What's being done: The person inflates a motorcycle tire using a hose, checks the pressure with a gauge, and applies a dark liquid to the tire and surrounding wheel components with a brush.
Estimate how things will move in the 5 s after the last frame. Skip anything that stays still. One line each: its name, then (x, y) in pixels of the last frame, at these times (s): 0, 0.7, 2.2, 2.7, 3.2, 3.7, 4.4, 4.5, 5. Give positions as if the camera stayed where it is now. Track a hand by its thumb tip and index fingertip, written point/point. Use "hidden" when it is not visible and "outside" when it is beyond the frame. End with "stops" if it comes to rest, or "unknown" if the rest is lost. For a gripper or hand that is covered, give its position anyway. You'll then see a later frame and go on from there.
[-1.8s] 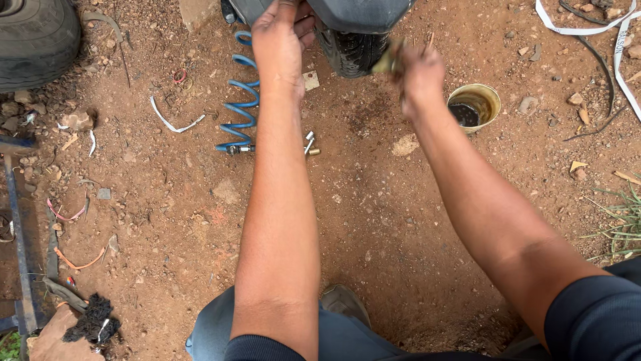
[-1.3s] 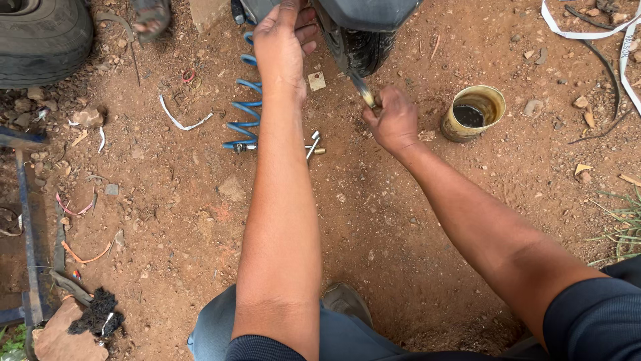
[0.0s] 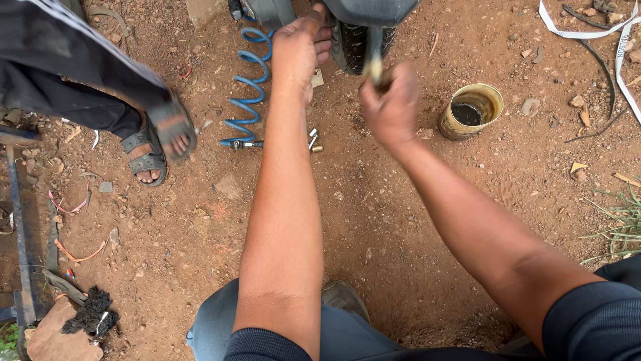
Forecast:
small paintbrush: (375, 66) (369, 79) hidden hidden (414, 42) (382, 62) (394, 52) (416, 25) (373, 95)
black scooter wheel with tire: (359, 44) (356, 53) (358, 52) (362, 53) (362, 58) (362, 52) stops
left hand: (320, 10)/(328, 21) (321, 10)/(340, 25) (337, 28)/(343, 41) (330, 24)/(339, 41) (312, 9)/(329, 20) (303, 3)/(314, 8) (321, 16)/(339, 34) (314, 11)/(335, 27) outside
right hand: (373, 79)/(386, 83) (370, 91)/(380, 92) (473, 106)/(484, 99) (463, 110)/(474, 107) (425, 49)/(434, 49) (404, 52)/(402, 57) (412, 43)/(403, 47) (423, 9)/(425, 17) (382, 93)/(377, 96)

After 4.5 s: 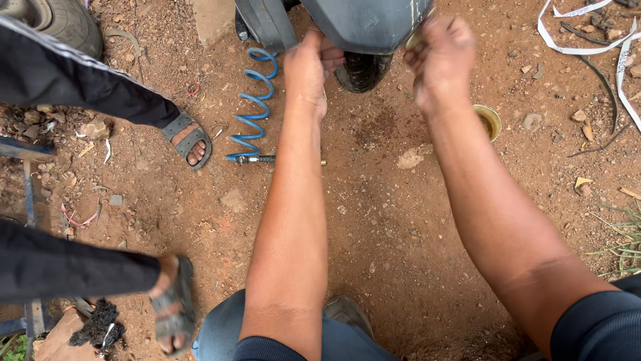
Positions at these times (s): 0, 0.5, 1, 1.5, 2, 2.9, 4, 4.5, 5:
small paintbrush: (417, 38) (375, 106) (356, 93) (379, 59) (400, 53) (402, 57) (504, 99) (474, 135) (474, 138)
black scooter wheel with tire: (362, 67) (361, 64) (365, 62) (352, 63) (362, 66) (360, 72) (352, 77) (362, 63) (370, 73)
left hand: (317, 25)/(338, 39) (299, 8)/(312, 7) (282, 15)/(296, 17) (298, 19)/(312, 24) (340, 43)/(336, 68) (327, 31)/(337, 61) (297, 10)/(326, 42) (337, 68)/(331, 69) (330, 61)/(339, 59)
right hand: (424, 23)/(426, 31) (384, 104)/(379, 106) (359, 103)/(371, 110) (375, 68)/(391, 78) (412, 50)/(415, 60) (398, 69)/(411, 78) (498, 97)/(515, 89) (474, 144)/(476, 128) (477, 146)/(476, 130)

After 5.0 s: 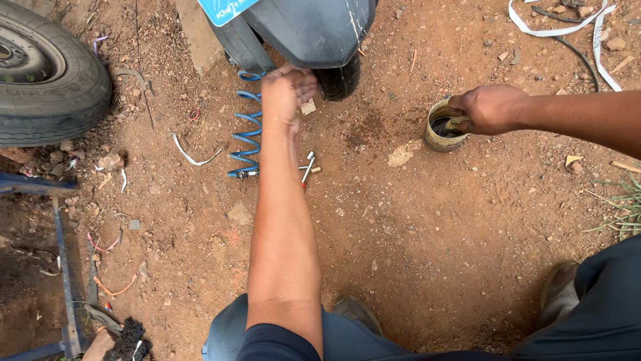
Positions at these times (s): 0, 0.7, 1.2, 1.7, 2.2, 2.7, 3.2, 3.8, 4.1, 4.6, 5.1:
left hand: (299, 74)/(307, 70) (322, 102)/(327, 99) (287, 66)/(296, 49) (313, 99)/(319, 90) (308, 98)/(315, 86) (287, 73)/(295, 60) (315, 97)/(321, 92) (276, 63)/(275, 33) (306, 96)/(314, 87) (280, 67)/(298, 71) (306, 98)/(315, 92)

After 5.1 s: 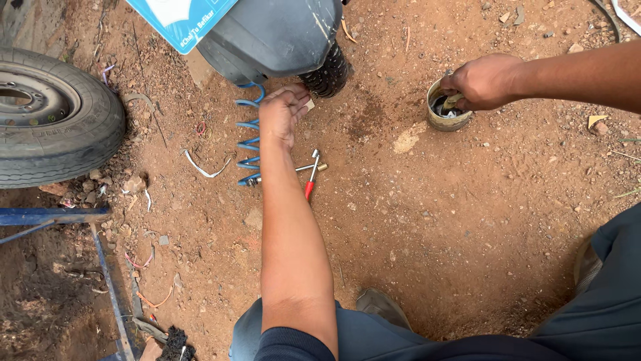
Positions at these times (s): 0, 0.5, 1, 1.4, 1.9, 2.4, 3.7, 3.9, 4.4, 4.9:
small paintbrush: (453, 101) (452, 99) (448, 102) (449, 104) (446, 112) hidden (371, 66) (335, 49) (320, 19) (328, 29)
black scooter wheel with tire: (325, 75) (327, 75) (332, 79) (329, 80) (316, 69) (319, 68) (282, 33) (289, 31) (281, 27) (283, 29)
left hand: (291, 95)/(300, 86) (277, 85)/(287, 80) (240, 69)/(241, 47) (274, 97)/(277, 96) (289, 118)/(284, 106) (287, 104)/(279, 99) (289, 124)/(273, 110) (278, 119)/(267, 106) (298, 135)/(275, 116) (306, 132)/(286, 117)
right hand: (457, 108)/(446, 91) (456, 107)/(447, 90) (453, 109)/(445, 94) (455, 112)/(445, 98) (458, 109)/(436, 107) (465, 127)/(455, 121) (381, 68)/(385, 65) (338, 50)/(341, 46) (327, 28)/(325, 23) (335, 36)/(330, 26)

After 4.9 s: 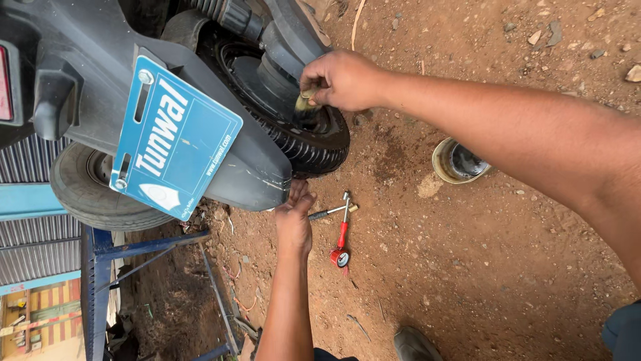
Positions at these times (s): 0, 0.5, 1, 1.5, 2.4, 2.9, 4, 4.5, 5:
small paintbrush: (307, 100) (322, 97) (327, 114) (322, 116) (320, 111) (416, 127) hidden hidden hidden
left hand: (310, 195)/(294, 176) (290, 203)/(281, 179) (264, 198)/(253, 178) (271, 197)/(262, 176) (263, 185)/(259, 170) (282, 187)/(285, 179) (291, 192)/(290, 180) (295, 194)/(292, 179) (301, 193)/(296, 179)
right hand: (316, 105)/(310, 95) (326, 102)/(322, 97) (332, 112)/(321, 104) (328, 114)/(322, 106) (325, 113)/(324, 106) (411, 129)/(413, 120) (454, 168)/(446, 154) (465, 174)/(452, 155) (462, 167)/(454, 157)

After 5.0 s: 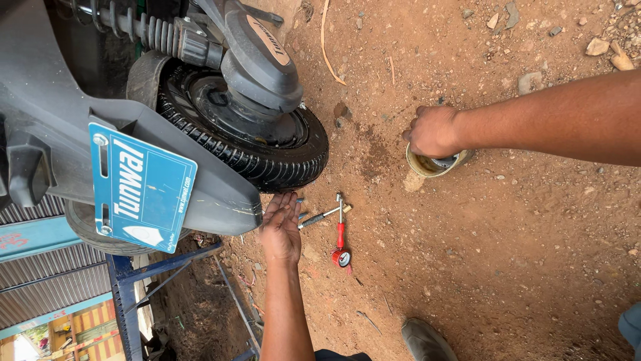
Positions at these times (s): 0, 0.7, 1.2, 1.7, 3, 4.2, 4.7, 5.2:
small paintbrush: hidden hidden hidden (428, 180) (257, 165) (246, 169) (241, 170) (248, 168)
yellowish cup of dark liquid: (437, 156) (409, 181) (368, 231) (344, 248) (344, 248) (344, 248) hidden hidden
black scooter wheel with tire: (244, 118) (293, 146) (293, 146) (293, 146) (271, 131) (226, 133) (225, 127) (227, 117)
left hand: (285, 207)/(280, 193) (286, 188)/(285, 170) (353, 199)/(354, 185) (323, 189)/(330, 189) (306, 177)/(301, 156) (267, 196)/(250, 163) (273, 186)/(260, 158) (279, 175)/(276, 152)
right hand: (439, 157)/(430, 148) (419, 166)/(419, 153) (404, 205)/(408, 191) (435, 180)/(434, 178) (259, 169)/(250, 161) (245, 172)/(240, 166) (243, 176)/(237, 168) (244, 168)/(239, 160)

